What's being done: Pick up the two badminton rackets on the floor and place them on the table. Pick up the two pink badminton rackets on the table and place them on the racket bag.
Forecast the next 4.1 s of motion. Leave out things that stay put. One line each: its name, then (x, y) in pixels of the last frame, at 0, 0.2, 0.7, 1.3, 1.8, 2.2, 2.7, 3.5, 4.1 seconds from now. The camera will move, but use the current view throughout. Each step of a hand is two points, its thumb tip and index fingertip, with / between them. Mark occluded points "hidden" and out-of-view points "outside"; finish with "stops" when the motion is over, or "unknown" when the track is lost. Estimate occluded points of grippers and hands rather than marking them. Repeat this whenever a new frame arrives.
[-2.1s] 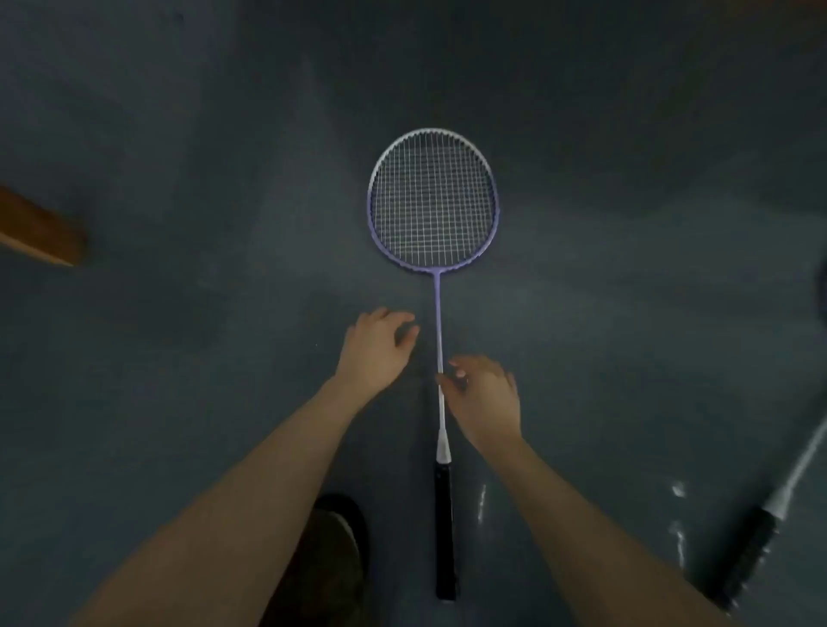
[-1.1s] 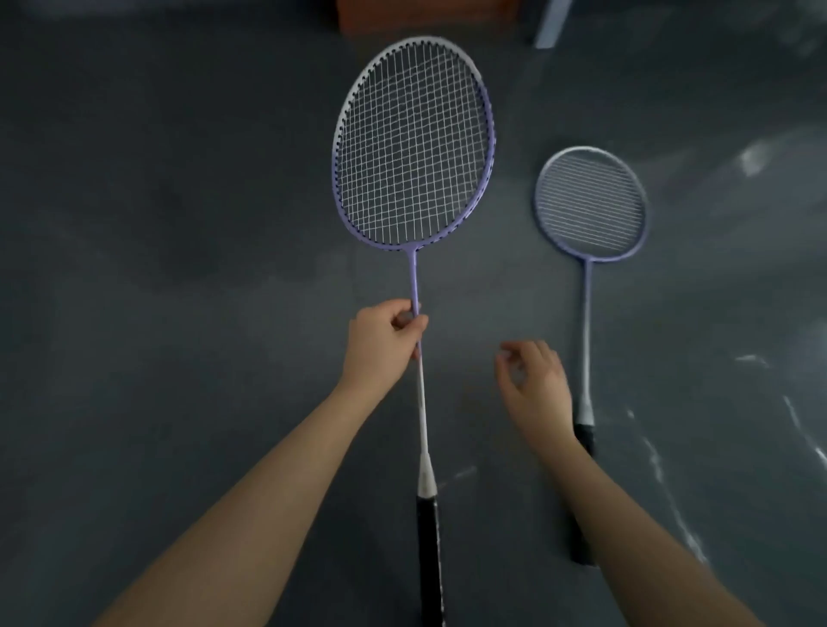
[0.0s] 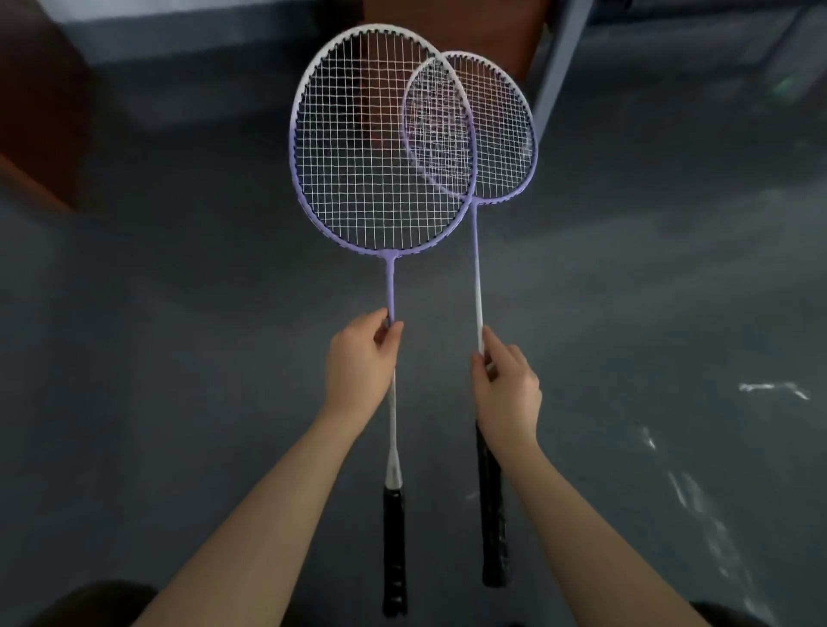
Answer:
purple and white badminton racket: (390, 291) (304, 136) hidden hidden hidden outside outside outside outside
purple and white badminton racket: (476, 243) (439, 21) hidden hidden hidden outside outside outside outside
left hand: (395, 323)/(390, 340) (307, 188)/(305, 213) unknown
right hand: (480, 357)/(479, 326) (464, 259)/(462, 207) unknown

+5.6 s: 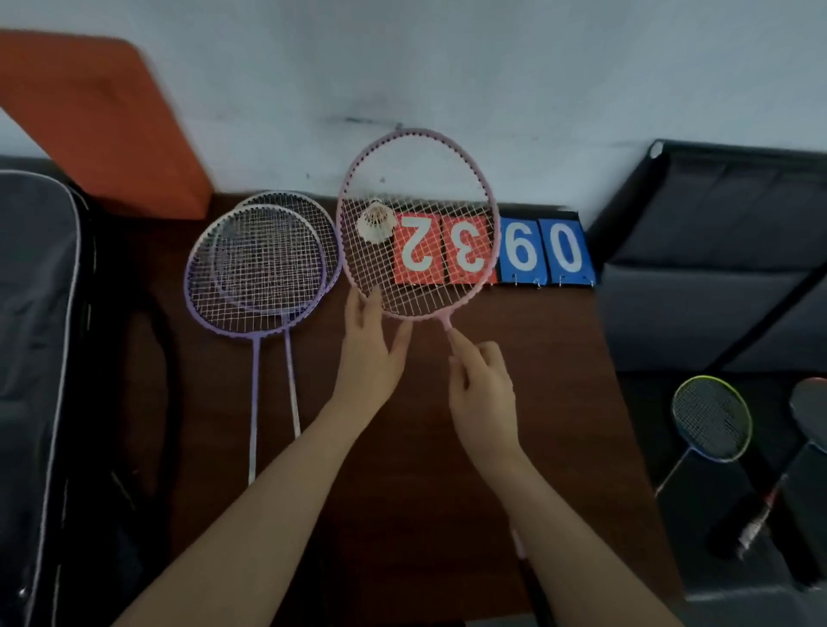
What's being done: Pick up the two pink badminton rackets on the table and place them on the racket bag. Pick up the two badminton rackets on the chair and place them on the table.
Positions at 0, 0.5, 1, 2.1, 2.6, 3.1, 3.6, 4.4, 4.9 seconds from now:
pink badminton racket: (456, 346) (296, 344) outside outside (248, 384) (326, 388) (320, 390) stops
pink badminton racket: outside outside outside outside (118, 325) (240, 357) (233, 361) stops
left hand: (408, 320)/(381, 281) (242, 328)/(216, 289) outside outside (119, 416)/(90, 368) (238, 412)/(225, 372) (251, 411)/(240, 377) (716, 558)/(705, 506) outside/(818, 497)
right hand: (453, 360)/(452, 321) (302, 361)/(293, 317) outside outside (248, 393)/(246, 355) (323, 394)/(328, 366) (325, 394)/(338, 366) (793, 583)/(783, 545) outside

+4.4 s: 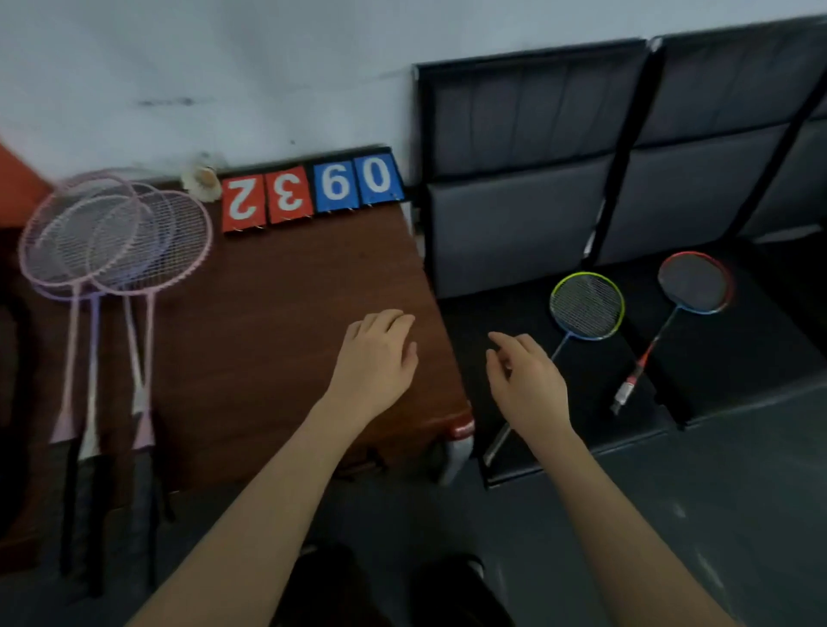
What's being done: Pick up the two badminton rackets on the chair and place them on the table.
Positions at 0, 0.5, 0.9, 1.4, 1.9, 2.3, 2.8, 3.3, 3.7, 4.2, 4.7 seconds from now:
green and blue badminton racket: (560, 348) (560, 348) (560, 348) (560, 348) (589, 339) (601, 334) (648, 302) (655, 323) (424, 400) outside outside
red and blue badminton racket: (668, 322) (668, 322) (668, 322) (668, 322) (648, 324) (655, 319) (694, 280) (710, 258) (473, 273) (102, 300) (69, 252)
left hand: (413, 341)/(413, 311) (580, 332)/(574, 310) (590, 332)/(580, 317) (567, 366)/(555, 348) (579, 362)/(577, 345) (592, 360)/(591, 345) (634, 333)/(635, 314) (649, 382)/(645, 351) (442, 477)/(420, 435) outside outside
right hand: (490, 352)/(492, 331) (639, 335)/(636, 324) (642, 329)/(647, 316) (637, 353)/(653, 343) (619, 378)/(633, 360) (639, 367)/(648, 355) (685, 355)/(691, 335) (739, 416)/(744, 375) (551, 487)/(545, 428) (152, 509)/(146, 450) (98, 371)/(90, 335)

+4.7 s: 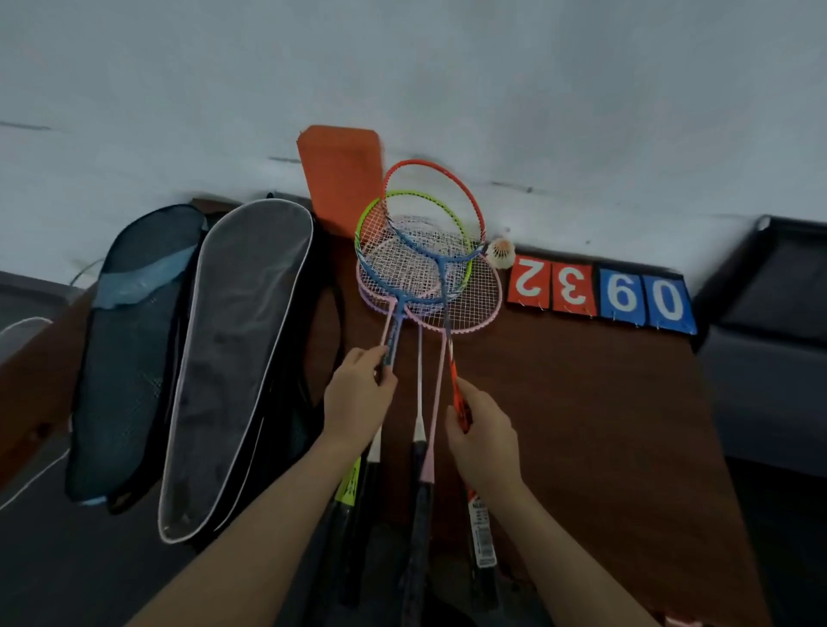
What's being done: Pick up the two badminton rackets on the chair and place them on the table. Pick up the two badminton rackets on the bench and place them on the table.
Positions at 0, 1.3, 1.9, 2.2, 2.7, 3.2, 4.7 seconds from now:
red and blue badminton racket: (445, 292) (440, 337) stops
purple and white badminton racket: hidden hidden (91, 324) (91, 324) (91, 324) (91, 324) outside
left hand: (386, 364)/(384, 342) (365, 376)/(363, 352) outside outside outside outside outside
right hand: (450, 406)/(453, 371) (419, 392)/(427, 373) (73, 405)/(87, 383) outside outside outside outside

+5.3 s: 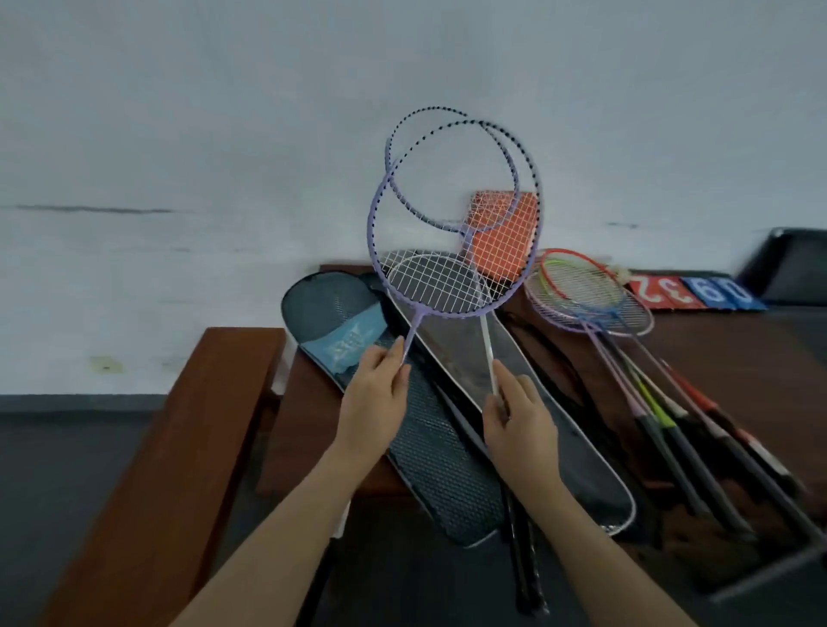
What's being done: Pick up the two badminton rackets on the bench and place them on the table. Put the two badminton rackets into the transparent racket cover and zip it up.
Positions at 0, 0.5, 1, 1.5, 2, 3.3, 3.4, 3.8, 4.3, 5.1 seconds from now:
purple and white badminton racket: (410, 339) (565, 313) (615, 302) (626, 327) (626, 346) stops
purple and white badminton racket: (473, 264) (632, 266) (657, 278) (652, 323) (646, 336) stops
transparent racket cover with white trim: (504, 375) (504, 375) (504, 375) (504, 375) (504, 375) (504, 375) (491, 405) (496, 401) (488, 408) (490, 379)
left hand: (407, 368)/(402, 339) (565, 334)/(560, 312) (623, 306)/(613, 296) (637, 332)/(620, 311) (648, 359)/(622, 340) (497, 381)/(470, 362) (498, 381)/(473, 359) (502, 358)/(478, 344) (521, 362)/(517, 362) (539, 331)/(505, 311)
right hand: (490, 395)/(495, 359) (647, 372)/(650, 344) (699, 350)/(692, 330) (714, 375)/(697, 361) (696, 380)/(683, 363) (531, 378)/(533, 359) (534, 376)/(533, 360) (545, 360)/(537, 355) (546, 378)/(541, 374) (564, 340)/(559, 322)

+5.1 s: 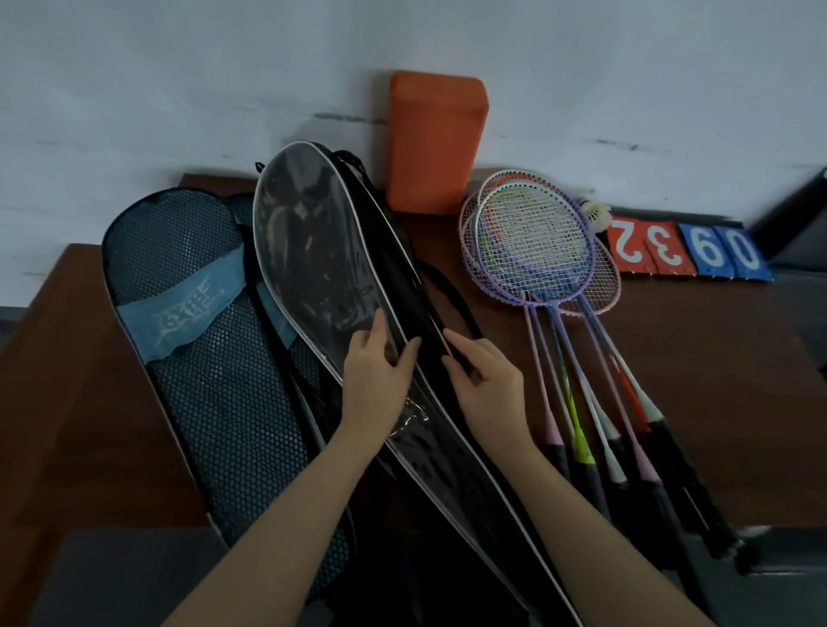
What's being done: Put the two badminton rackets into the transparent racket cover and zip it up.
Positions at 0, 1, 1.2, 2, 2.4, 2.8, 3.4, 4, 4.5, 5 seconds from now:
purple and white badminton racket: (563, 336) (563, 336) (563, 336) (593, 312) (593, 313) (601, 320) (622, 336) (623, 385) (608, 403) (568, 380)
purple and white badminton racket: (596, 323) (596, 323) (596, 323) (596, 317) (595, 318) (603, 320) (618, 330) (613, 383) (602, 399) (558, 378)
transparent racket cover with white trim: (381, 362) (511, 370) (506, 379) (502, 375) (505, 374) (501, 375) (493, 383) (487, 387) (500, 392) (499, 386)
left hand: (417, 338)/(375, 299) (504, 338)/(500, 304) (496, 345)/(491, 311) (508, 343)/(501, 312) (527, 341)/(502, 307) (512, 340)/(502, 305) (505, 341)/(502, 347) (497, 341)/(495, 350) (505, 338)/(507, 345) (502, 326)/(500, 295)
right hand: (448, 357)/(446, 327) (589, 371)/(594, 357) (577, 368)/(574, 356) (613, 348)/(607, 333) (612, 354)/(607, 326) (622, 360)/(615, 328) (648, 388)/(644, 364) (655, 439)/(649, 411) (646, 456)/(635, 430) (604, 420)/(584, 400)

